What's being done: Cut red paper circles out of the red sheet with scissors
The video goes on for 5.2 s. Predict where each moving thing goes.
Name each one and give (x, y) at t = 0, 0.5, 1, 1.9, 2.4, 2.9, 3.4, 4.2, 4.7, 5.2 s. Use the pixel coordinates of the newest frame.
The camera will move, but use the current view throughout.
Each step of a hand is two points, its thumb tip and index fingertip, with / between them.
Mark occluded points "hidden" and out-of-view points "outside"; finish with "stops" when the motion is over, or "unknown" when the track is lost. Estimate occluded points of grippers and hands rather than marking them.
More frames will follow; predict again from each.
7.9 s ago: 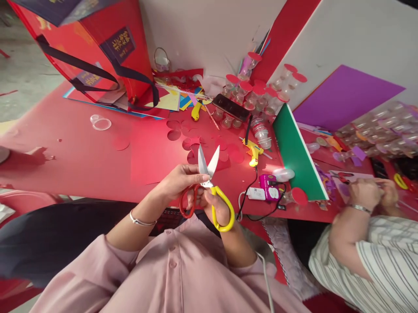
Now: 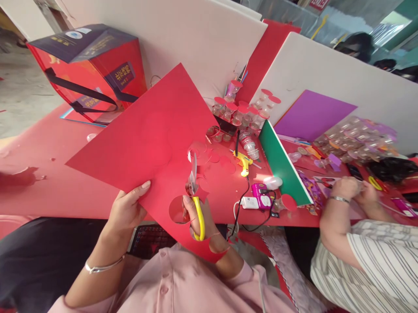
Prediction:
scissors with yellow and red handles: (194, 190) hidden hidden (195, 182) (196, 185) (195, 185) (193, 187) (194, 188) (194, 188) (189, 191)
red paper sheet with circular cutouts: (155, 152) (157, 158) (158, 159) (162, 149) (162, 145) (161, 150) (162, 152) (166, 155) (160, 159) (166, 161)
left hand: (151, 179)/(147, 170) (153, 180)/(148, 168) (152, 179)/(148, 170) (146, 164)/(145, 155) (144, 164)/(143, 158) (143, 165)/(142, 158) (140, 168)/(141, 157) (141, 167)/(137, 157) (105, 141)/(129, 144) (166, 173)/(161, 181)

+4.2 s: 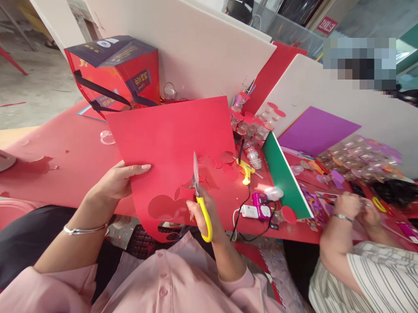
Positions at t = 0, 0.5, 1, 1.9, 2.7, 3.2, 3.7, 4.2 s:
red paper sheet with circular cutouts: (173, 156) (168, 160) (174, 162) (172, 161) (178, 161) (181, 160) (177, 152) (168, 150)
left hand: (149, 165)/(146, 156) (122, 138)/(141, 143) (173, 173)/(167, 181) (172, 168)/(171, 181) unknown
right hand: (187, 202)/(189, 201) (187, 201)/(185, 194) (179, 201)/(177, 191) (180, 199)/(181, 195) (180, 198)/(182, 193) (183, 199)/(183, 189) unknown

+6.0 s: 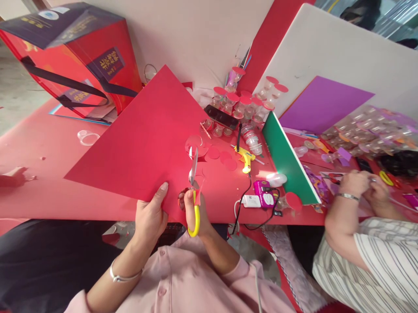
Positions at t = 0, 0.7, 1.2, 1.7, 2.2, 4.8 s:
left hand: (168, 180)/(161, 175) (168, 179)/(162, 175) (168, 179)/(161, 175) (167, 178)/(159, 176) (166, 177)/(159, 175) (155, 177)/(151, 178)

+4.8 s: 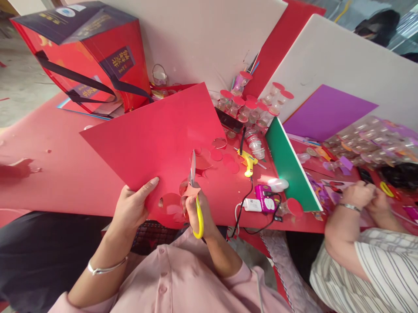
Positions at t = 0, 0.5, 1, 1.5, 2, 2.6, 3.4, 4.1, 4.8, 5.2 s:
red paper sheet with circular cutouts: (163, 148) (164, 150) (164, 151) (164, 151) (163, 152) (164, 152) (162, 153) (163, 156) (163, 159) (165, 161)
left hand: (160, 176)/(156, 176) (160, 177)/(155, 175) (161, 177)/(155, 174) (159, 178)/(154, 172) (159, 178)/(154, 173) (158, 178)/(154, 173) (155, 179)/(152, 174) stops
right hand: (188, 195)/(180, 197) (184, 196)/(180, 190) (184, 196)/(180, 189) (184, 196)/(180, 188) (184, 196)/(179, 188) (184, 195)/(180, 190) (183, 196)/(179, 193) (185, 198)/(180, 192) (185, 200)/(180, 196) (185, 201)/(180, 198)

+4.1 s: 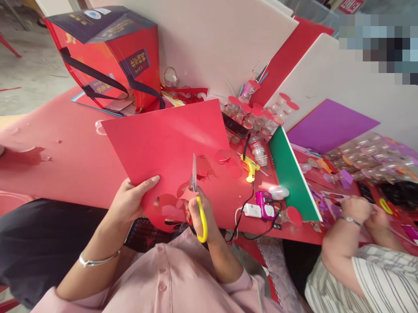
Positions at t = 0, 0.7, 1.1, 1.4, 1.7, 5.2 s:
scissors with yellow and red handles: (195, 191) (195, 193) (195, 193) (194, 195) (194, 196) (192, 206)
red paper sheet with circular cutouts: (171, 155) (171, 157) (172, 159) (174, 160) (173, 160) (174, 169)
left hand: (161, 175)/(158, 172) (160, 176)/(158, 171) (160, 175)/(158, 171) (159, 176)/(157, 172) (159, 176)/(156, 172) (153, 180)/(152, 176)
right hand: (190, 197)/(183, 192) (189, 199)/(183, 195) (189, 200)/(183, 197) (188, 203)/(182, 197) (188, 204)/(181, 198) (190, 214)/(179, 208)

